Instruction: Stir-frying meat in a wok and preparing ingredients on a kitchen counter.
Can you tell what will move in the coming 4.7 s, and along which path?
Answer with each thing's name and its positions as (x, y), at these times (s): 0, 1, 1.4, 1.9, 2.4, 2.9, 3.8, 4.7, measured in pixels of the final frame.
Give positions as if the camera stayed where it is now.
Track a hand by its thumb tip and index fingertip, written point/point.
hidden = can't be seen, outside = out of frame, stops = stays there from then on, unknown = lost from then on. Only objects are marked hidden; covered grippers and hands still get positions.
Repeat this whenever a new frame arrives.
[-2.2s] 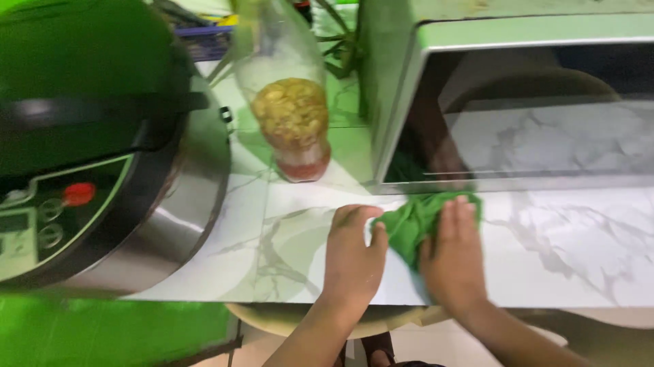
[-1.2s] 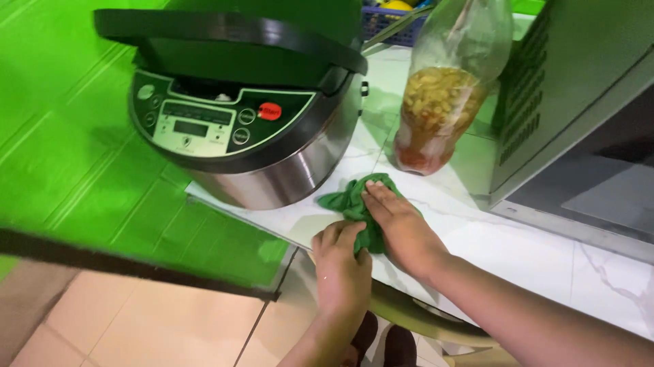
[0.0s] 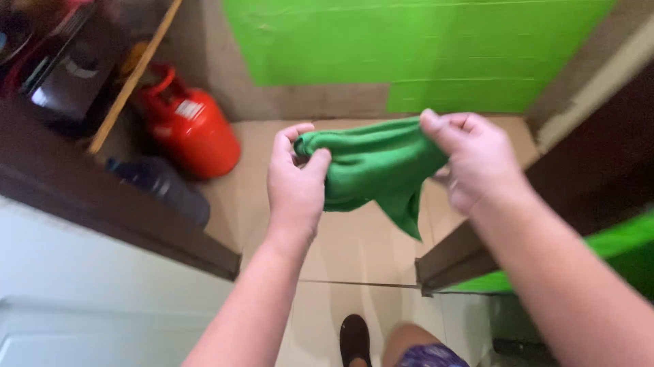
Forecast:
green cloth: (375, 166) (259, 4) outside outside (151, 1) (152, 5) (151, 8) (148, 11)
left hand: (329, 151)/(315, 128) outside outside outside outside outside outside/(113, 3) outside/(113, 1)
right hand: (431, 117)/(436, 127) outside outside outside outside outside (158, 1)/outside (150, 4)/outside

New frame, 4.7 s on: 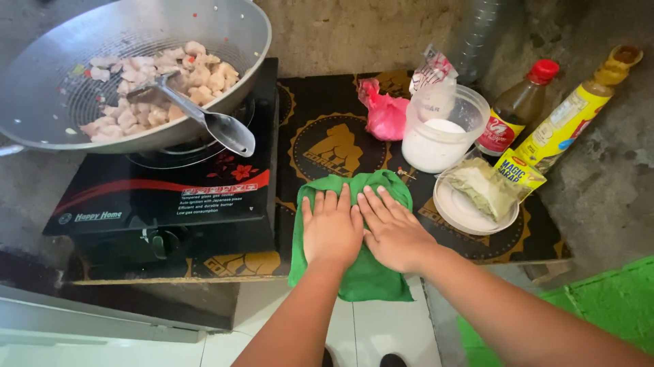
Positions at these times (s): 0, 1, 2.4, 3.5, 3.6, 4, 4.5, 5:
clear packet of bay leaves: (484, 188) (484, 188) (484, 188) (476, 184) (477, 186) (466, 187) (405, 208) (400, 207)
left hand: (355, 209)/(343, 186) (349, 205)/(339, 206) (353, 209)/(333, 178) (345, 209)/(307, 174) (343, 208)/(306, 175) (371, 216)/(380, 179) (383, 222)/(391, 191) (377, 216)/(378, 194)
right hand: (364, 234)/(363, 197) (363, 233)/(362, 198) (362, 236)/(366, 189) (477, 209)/(513, 186) (476, 211)/(511, 189) (459, 210)/(496, 191) (412, 224)/(426, 185) (414, 208)/(425, 182)

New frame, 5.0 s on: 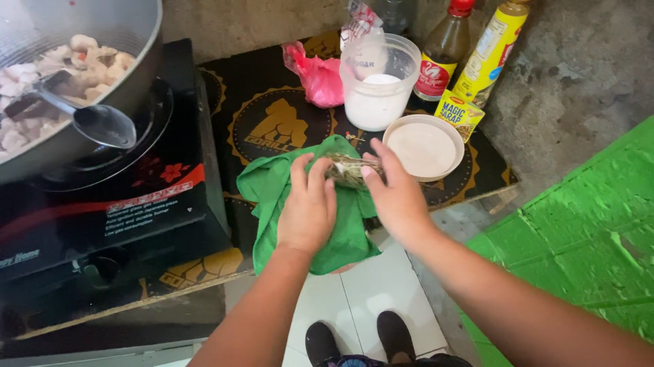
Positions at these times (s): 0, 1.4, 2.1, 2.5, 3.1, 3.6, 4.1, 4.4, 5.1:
clear packet of bay leaves: (353, 171) (356, 176) (370, 180) (368, 177) (364, 166) (363, 162) (344, 166) (346, 156) (340, 170)
left hand: (331, 185)/(327, 162) (343, 191)/(334, 163) (349, 185)/(350, 171) (362, 191)/(346, 147) (347, 173)/(337, 150) (363, 158)/(311, 132) (347, 162)/(293, 138) (368, 161)/(333, 140) (343, 172)/(316, 155)
right hand: (365, 169)/(372, 140) (366, 181)/(366, 157) (365, 196)/(363, 160) (372, 189)/(370, 165) (372, 181)/(375, 150) (370, 178)/(376, 155) (378, 173)/(370, 140) (372, 172)/(366, 151) (424, 191)/(424, 177)

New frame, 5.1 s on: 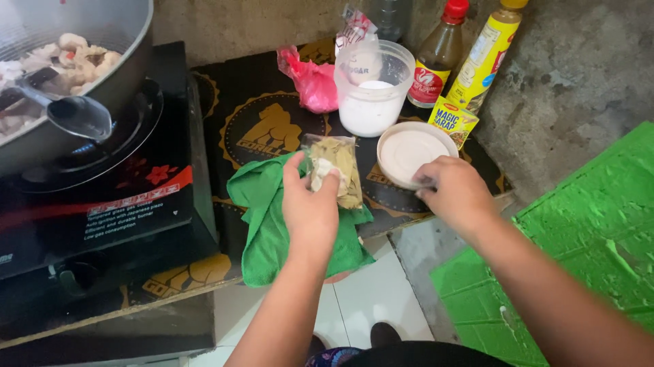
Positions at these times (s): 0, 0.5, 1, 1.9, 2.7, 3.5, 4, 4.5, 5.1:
clear packet of bay leaves: (333, 171) (343, 174) (399, 134) (419, 122) (426, 119) stops
round white plastic lid: (417, 155) (417, 164) (477, 170) (544, 184) stops
yellow Magic Sarap sachet: (452, 121) (452, 121) (452, 121) (468, 107) (432, 166) (429, 186) (428, 190) (422, 177) (420, 171)
left hand: (336, 173)/(308, 156) (334, 178)/(318, 149) (384, 158)/(392, 136) (392, 151)/(411, 116) (435, 169)/(415, 158) (429, 162)/(419, 161) (424, 159)/(418, 166) (412, 149)/(419, 158) (427, 146)/(421, 152)
right hand: (418, 194)/(418, 181) (427, 203)/(422, 195) (473, 206)/(465, 200) (493, 108)/(494, 97) (462, 159)/(460, 142) (435, 159)/(423, 146) (432, 163)/(435, 156) (431, 148)/(433, 141) (437, 133)/(440, 135)

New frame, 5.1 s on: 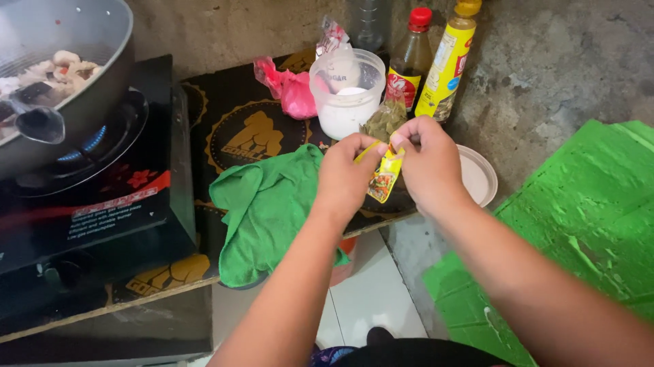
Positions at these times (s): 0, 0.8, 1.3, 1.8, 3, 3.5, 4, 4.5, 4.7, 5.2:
round white plastic lid: (463, 178) (463, 178) (463, 178) (463, 178) (453, 164) (459, 162) (469, 143) (462, 144) (462, 144) (455, 149)
yellow Magic Sarap sachet: (383, 173) (364, 168) (379, 167) (391, 165) (405, 124) stops
left hand: (386, 149)/(384, 156) (349, 164)/(346, 158) (366, 170)/(362, 165) (383, 167)/(377, 166) (395, 173)/(389, 171) (407, 87)/(404, 83) (431, 20)/(432, 2) (434, 30)/outside (430, 35)/(430, 9) (421, 38)/(418, 14)
right hand: (399, 137)/(402, 139) (377, 163)/(371, 150) (391, 159)/(390, 153) (405, 156)/(406, 142) (418, 201)/(414, 179) (416, 166)/(425, 134) (432, 122)/(451, 84) (436, 122)/(451, 84) (435, 122)/(450, 84) (436, 133)/(448, 94)

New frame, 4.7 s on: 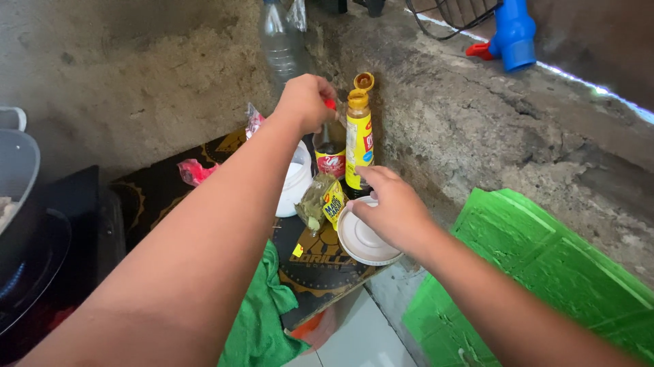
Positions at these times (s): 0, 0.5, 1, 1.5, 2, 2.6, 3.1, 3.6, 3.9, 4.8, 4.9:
round white plastic lid: (372, 231) (371, 231) (361, 242) stops
soy sauce bottle with red and yellow label: (330, 143) (327, 143) (286, 135) (304, 240) (304, 236) (305, 237) (310, 231) (312, 231) (312, 228) (304, 228) (304, 228)
red bottle cap: (328, 103) (319, 104) (305, 146) (283, 211) (282, 202) (284, 202) (282, 204) (280, 206) (280, 208) (245, 228) (268, 237)
left hand: (335, 120)/(330, 98) (328, 123)/(321, 103) (272, 103)/(255, 94) (298, 237)/(286, 205) (296, 211)/(284, 184) (291, 213)/(275, 177) (291, 212)/(268, 185) (289, 212)/(262, 171) (293, 211)/(256, 173) (256, 235)/(242, 212) (273, 244)/(266, 221)
right hand: (350, 207)/(357, 168) (354, 215)/(358, 175) (321, 224)/(336, 169) (297, 275)/(313, 226) (289, 271)/(310, 215) stops

